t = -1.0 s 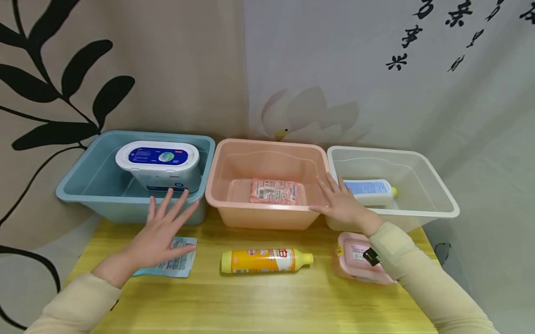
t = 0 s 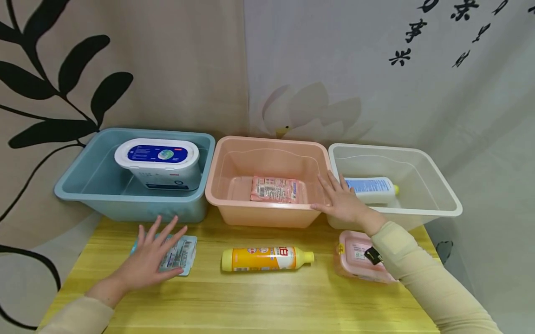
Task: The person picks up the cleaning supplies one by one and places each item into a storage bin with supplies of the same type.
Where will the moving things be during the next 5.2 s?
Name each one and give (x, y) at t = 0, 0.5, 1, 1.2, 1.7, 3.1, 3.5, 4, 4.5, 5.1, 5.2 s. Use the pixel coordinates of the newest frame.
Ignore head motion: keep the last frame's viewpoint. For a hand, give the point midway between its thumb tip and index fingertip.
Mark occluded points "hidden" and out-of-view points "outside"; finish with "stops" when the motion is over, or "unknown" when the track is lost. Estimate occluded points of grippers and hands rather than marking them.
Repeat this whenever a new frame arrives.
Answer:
light blue refill pouch: (167, 255) (167, 255) (167, 255) (167, 255) (166, 251) (162, 245) (161, 244) (165, 241) (163, 234) (161, 214) (163, 210)
left hand: (182, 247) (176, 249) (178, 255) (179, 255) (181, 253) (179, 242) (180, 240) (184, 237) (183, 231) (178, 210) (179, 206)

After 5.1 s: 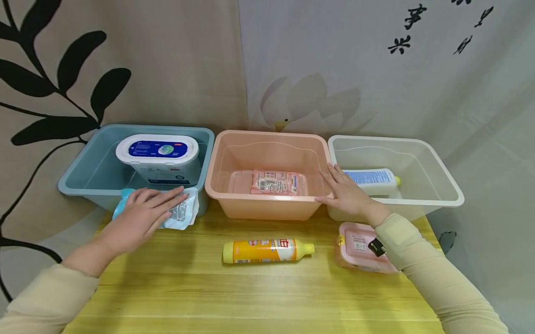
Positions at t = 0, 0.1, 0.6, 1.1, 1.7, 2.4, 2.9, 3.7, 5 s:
light blue refill pouch: (159, 208) (161, 204) (169, 186) (187, 172) (210, 163) (238, 162) (249, 165) (252, 172) (267, 191)
left hand: (177, 204) (178, 200) (188, 184) (205, 171) (229, 163) (256, 163) (267, 164) (269, 171) unknown

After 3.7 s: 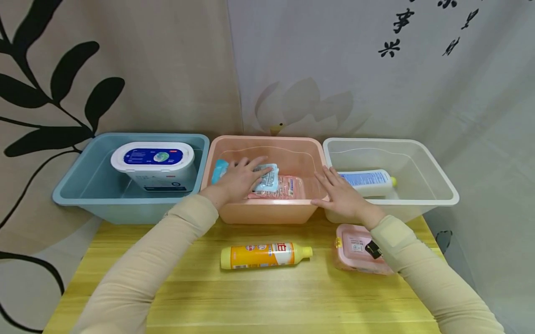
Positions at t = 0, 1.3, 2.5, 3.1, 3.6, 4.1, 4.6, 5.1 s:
light blue refill pouch: (247, 176) (263, 194) stops

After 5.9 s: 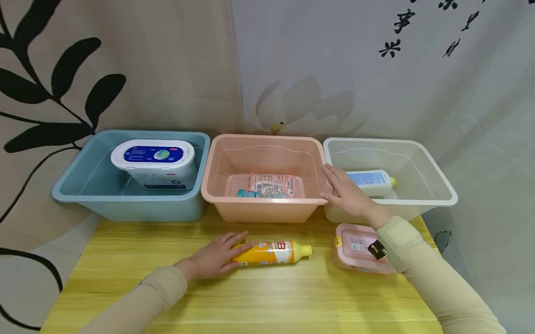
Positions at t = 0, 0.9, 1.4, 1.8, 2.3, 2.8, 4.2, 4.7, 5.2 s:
yellow dish soap bottle: (265, 253) (266, 253) (265, 252) (266, 252) (267, 250) (267, 248) (281, 207) (291, 190) (300, 168)
left hand: (243, 254) (243, 256) (242, 258) (242, 256) (244, 253) (242, 253) (249, 208) (259, 190) (265, 170)
right hand: (316, 179) (406, 176) (417, 183) (416, 184) unknown

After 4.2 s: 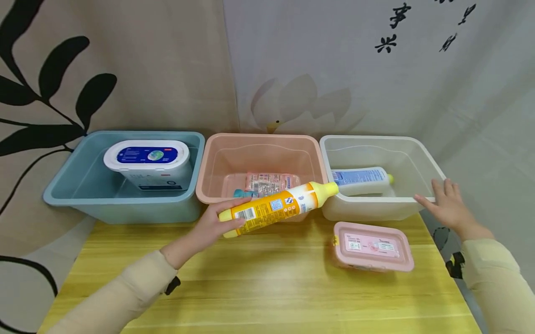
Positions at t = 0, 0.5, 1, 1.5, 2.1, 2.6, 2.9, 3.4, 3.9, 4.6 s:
yellow dish soap bottle: (277, 207) (287, 189) (296, 166) (304, 159) (324, 156) (336, 149) (346, 149) (354, 155) (356, 158) (361, 160)
left hand: (244, 209) (254, 189) (260, 169) (271, 154) (293, 150) (311, 142) (325, 141) (338, 145) (344, 148) (351, 151)

